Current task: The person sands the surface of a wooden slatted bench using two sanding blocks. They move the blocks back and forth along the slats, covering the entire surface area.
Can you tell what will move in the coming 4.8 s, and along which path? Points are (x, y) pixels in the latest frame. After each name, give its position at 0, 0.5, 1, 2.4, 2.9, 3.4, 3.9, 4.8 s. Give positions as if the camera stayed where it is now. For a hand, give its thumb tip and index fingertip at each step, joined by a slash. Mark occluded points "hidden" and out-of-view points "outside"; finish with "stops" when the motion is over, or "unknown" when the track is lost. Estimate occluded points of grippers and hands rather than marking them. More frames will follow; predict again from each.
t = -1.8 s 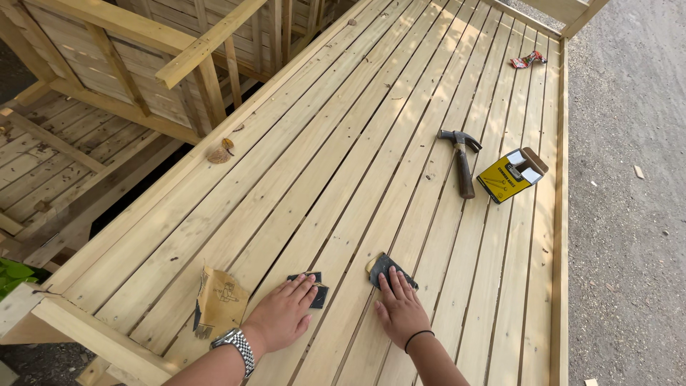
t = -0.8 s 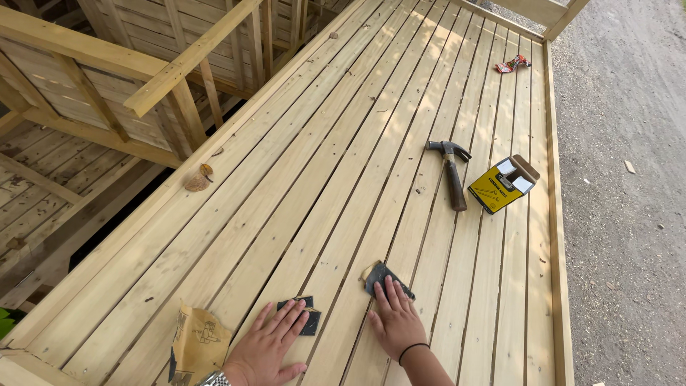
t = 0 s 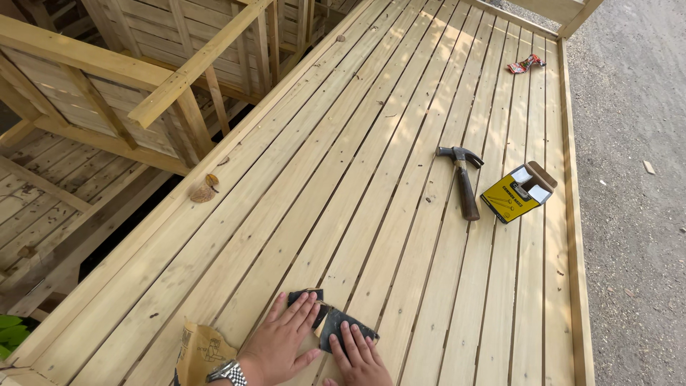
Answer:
folded black sandpaper with torn corner: (307, 308) (318, 326) (328, 303) (303, 328) (307, 325) (299, 339) (306, 312) (310, 289)
folded black sandpaper with tan edge: (346, 335) (355, 314) (363, 297) (359, 344) (354, 352) (344, 361) (346, 346) outside
left hand: (316, 349)/(310, 300) (323, 368)/(325, 319) (331, 359)/(330, 307) (319, 336)/(330, 319) (309, 360)/(321, 329) outside/(310, 345) (314, 373)/(316, 317) (320, 328)/(322, 287)
right hand: (329, 359)/(339, 320) (335, 348)/(345, 316) (341, 338)/(354, 308) (329, 331)/(334, 311) (328, 356)/(338, 321) (321, 378)/(332, 340) (321, 373)/(333, 333) outside/(307, 365)

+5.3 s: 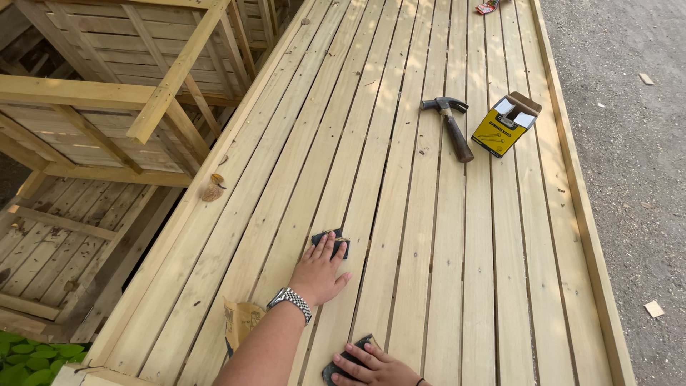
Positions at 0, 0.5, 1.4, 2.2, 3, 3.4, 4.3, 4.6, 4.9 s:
folded black sandpaper with torn corner: (330, 244) (314, 255) (316, 256) (319, 260) (318, 271) (318, 271) (340, 281) (340, 268) (344, 275)
folded black sandpaper with tan edge: (350, 362) (361, 362) (381, 245) (375, 352) (393, 257) (416, 291) (416, 280) (412, 277) (410, 289)
left hand: (349, 275)/(342, 244) (333, 286)/(325, 252) (335, 287)/(328, 253) (334, 291)/(331, 258) (361, 268)/(360, 253) (359, 287)/(354, 261) (362, 315)/(349, 277) (362, 303)/(349, 265) (365, 304)/(353, 269)
right hand: (351, 381)/(332, 354) (365, 371)/(343, 350) (363, 274)/(372, 246) (363, 359)/(362, 327) (411, 252)/(399, 253) (421, 310)/(417, 293) (400, 304)/(407, 273) (400, 295)/(405, 264) (391, 304)/(403, 271)

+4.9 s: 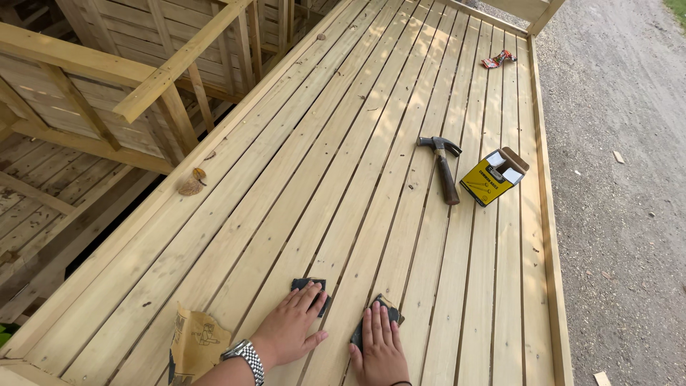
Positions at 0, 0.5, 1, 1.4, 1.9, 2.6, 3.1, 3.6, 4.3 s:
folded black sandpaper with torn corner: (311, 296) (315, 282) (317, 274) (324, 266) (321, 277) (325, 277) (328, 269) (299, 330) (313, 310)
folded black sandpaper with tan edge: (375, 322) (389, 301) (389, 291) (393, 286) (383, 311) (391, 285) (390, 294) (369, 360) (380, 318)
left hand: (326, 330)/(321, 291) (333, 315)/(324, 279) (335, 306)/(326, 273) (339, 305)/(332, 265) (333, 321)/(330, 277) (337, 320)/(333, 279) (340, 311)/(336, 270) (309, 378)/(309, 327) (323, 362)/(321, 317)
right hand: (353, 335)/(371, 302) (364, 319)/(381, 290) (358, 316)/(376, 290) (360, 304)/(385, 280) (351, 332)/(373, 302) (359, 307)/(382, 282) (357, 315)/(379, 289) (332, 385)/(358, 353) (347, 346)/(370, 320)

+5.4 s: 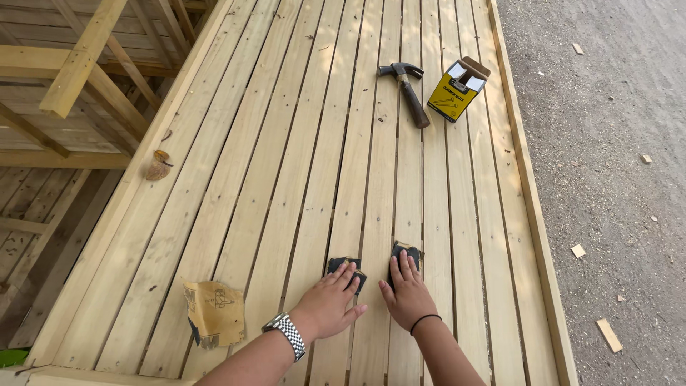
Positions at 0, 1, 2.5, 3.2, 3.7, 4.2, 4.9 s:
folded black sandpaper with torn corner: (346, 276) (337, 305) (342, 265) stops
folded black sandpaper with tan edge: (405, 263) (407, 280) (360, 312) (349, 292) (344, 328) (341, 313) (347, 340)
left hand: (359, 317)/(352, 286) (341, 350)/(343, 322) (350, 305)/(346, 271) (320, 312)/(299, 282) (322, 319)/(294, 285) (326, 323)/(298, 289) (326, 325)/(300, 292)
right hand: (381, 292)/(395, 267) (400, 317)/(399, 288) (385, 352)/(357, 344) (368, 345)/(348, 331) (367, 339)/(347, 325) (364, 344)/(342, 332) (376, 346)/(354, 338)

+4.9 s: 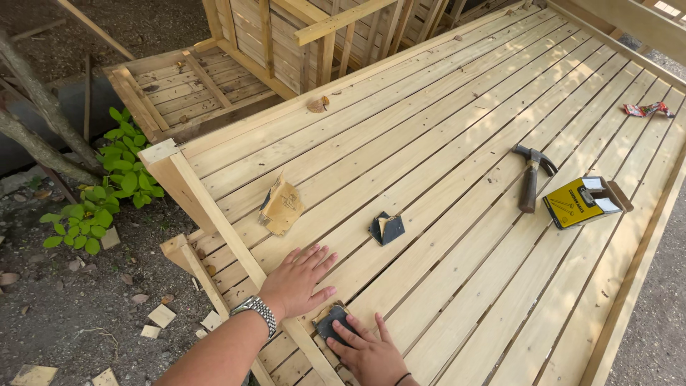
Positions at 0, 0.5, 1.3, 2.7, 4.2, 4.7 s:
folded black sandpaper with tan edge: (334, 325) (404, 289) (395, 285) (336, 341) (368, 355) (357, 366)
left hand: (333, 289)/(333, 253) (330, 289)/(330, 255) (331, 289)/(331, 256) (332, 289)/(330, 256) (326, 289)/(324, 262) (324, 295)/(325, 265)
right hand: (352, 350)/(340, 330) (376, 328)/(378, 303) (371, 331)/(367, 302) (348, 382)/(325, 355) outside/(372, 361) outside/(359, 377)

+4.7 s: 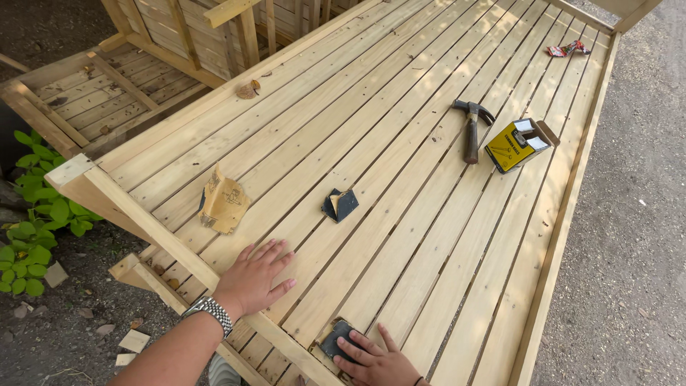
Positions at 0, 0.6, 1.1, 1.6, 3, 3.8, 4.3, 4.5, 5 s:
folded black sandpaper with torn corner: (340, 205) (340, 205) (340, 205) (340, 205) (316, 203) (319, 185) (322, 192) (328, 189) (328, 197)
folded black sandpaper with tan edge: (339, 342) (381, 334) (348, 335) (352, 276) (383, 208) (376, 217) (381, 213) (399, 186) (385, 208)
left hand: (292, 283)/(289, 254) (359, 335)/(368, 295) (335, 304)/(340, 266) (335, 274)/(337, 240) (315, 252)/(324, 222) (316, 243)/(321, 207) (318, 237)/(327, 212) (331, 243)/(333, 210) (325, 232)/(334, 220)
right hand: (357, 373)/(343, 352) (392, 362)/(381, 337) (357, 348)/(347, 328) (350, 301)/(345, 275) (363, 227)/(370, 211) (359, 234)/(368, 219) (364, 224)/(374, 211) (380, 197)/(389, 184) (367, 222)/(377, 209)

